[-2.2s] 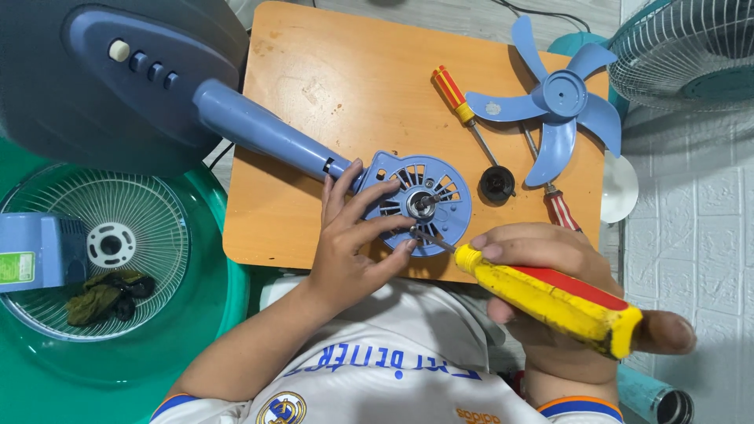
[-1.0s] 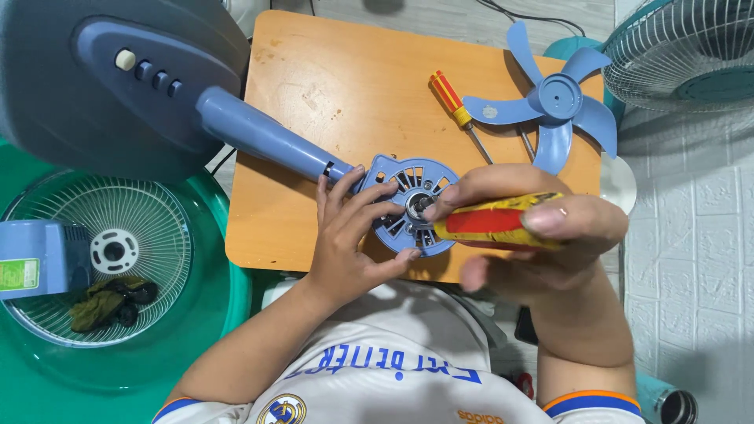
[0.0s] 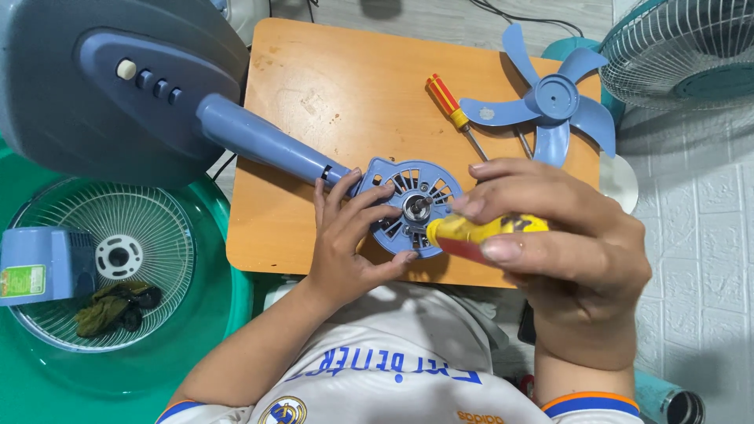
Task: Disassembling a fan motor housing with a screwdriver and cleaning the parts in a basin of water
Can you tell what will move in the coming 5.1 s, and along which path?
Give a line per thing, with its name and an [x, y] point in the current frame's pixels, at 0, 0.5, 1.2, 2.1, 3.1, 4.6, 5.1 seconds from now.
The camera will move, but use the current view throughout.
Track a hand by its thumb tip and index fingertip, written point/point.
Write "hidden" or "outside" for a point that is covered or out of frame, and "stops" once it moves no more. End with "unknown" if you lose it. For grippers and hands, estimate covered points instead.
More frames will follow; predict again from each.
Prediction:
large yellow and red screwdriver: [477, 234] [480, 226] [473, 224] [440, 203] [433, 227] [447, 240] [429, 212]
right hand: [490, 262]/[492, 248] [443, 258]/[508, 204] [467, 244]/[481, 211] [428, 217]/[427, 169] [438, 291]/[444, 261] [428, 257]/[443, 219] [413, 237]/[405, 190]

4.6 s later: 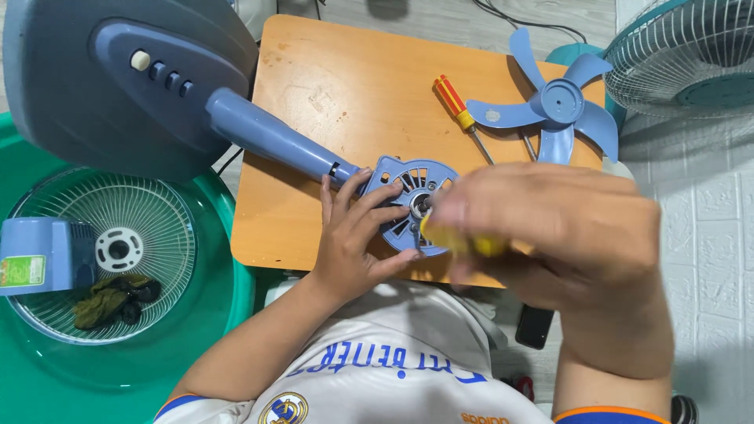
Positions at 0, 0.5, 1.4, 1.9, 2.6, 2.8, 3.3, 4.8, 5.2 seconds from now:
large yellow and red screwdriver: [459, 236] [443, 208] [430, 262] [472, 264] [491, 231] [427, 225] [520, 157] [497, 187] [526, 198]
left hand: [420, 249]/[408, 212] [422, 260]/[409, 216] [414, 246]/[408, 218] [421, 254]/[409, 210] [406, 242]/[407, 207] [416, 243]/[402, 198] [422, 256]/[411, 189] [417, 238]/[415, 165] [421, 238]/[415, 163]
right hand: [439, 253]/[456, 215] [425, 232]/[421, 185] [426, 269]/[417, 233] [446, 283]/[434, 260] [432, 296]/[473, 260] [380, 266]/[401, 252] [462, 168]/[497, 131] [432, 232]/[466, 194] [474, 151]/[509, 170]

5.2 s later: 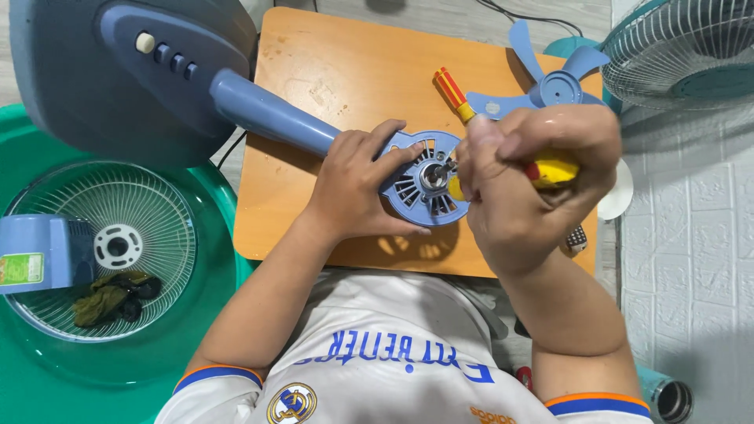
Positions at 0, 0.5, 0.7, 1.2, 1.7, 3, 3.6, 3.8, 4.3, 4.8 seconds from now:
large yellow and red screwdriver: [536, 172] [500, 145] [445, 179] [466, 153] [532, 162] [544, 215] [500, 153] [519, 123] [518, 107] [550, 118]
left hand: [425, 226]/[420, 150] [419, 224]/[419, 154] [416, 201]/[405, 152] [421, 226]/[411, 163] [428, 225]/[422, 147] [424, 221]/[436, 140] [430, 200]/[432, 112] [433, 200]/[432, 112] [431, 199]/[430, 113] [433, 206]/[429, 113]
right hand: [482, 127]/[519, 143] [487, 205]/[471, 168] [396, 225]/[428, 211] [453, 202]/[437, 157] [460, 145]/[486, 148] [503, 206]/[480, 193] [545, 97]/[534, 113] [569, 62]/[564, 62] [505, 82]/[547, 51] [617, 90]/[610, 69]

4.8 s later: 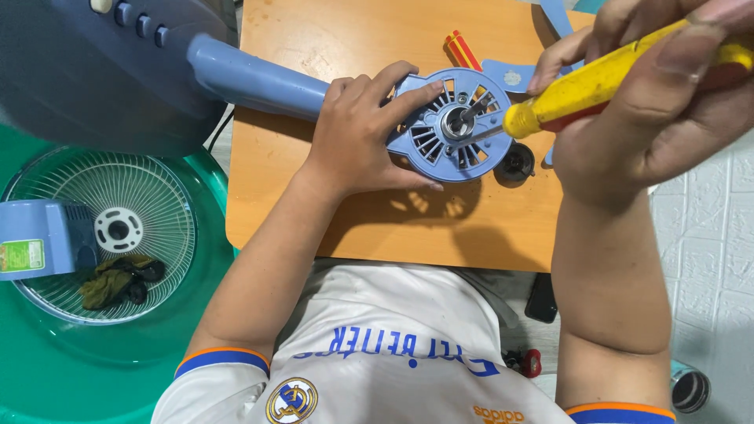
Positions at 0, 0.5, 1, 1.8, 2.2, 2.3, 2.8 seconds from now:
large yellow and red screwdriver: [589, 90] [580, 95] [580, 96] [535, 134] [578, 121] [568, 114] [556, 75]
right hand: [684, 51]/[675, 23] [673, 53]/[670, 33] [675, 65]/[664, 31] [613, 178]/[552, 157] [722, 127]/[649, 96] [699, 116]/[645, 81] [572, 69]/[578, 68]

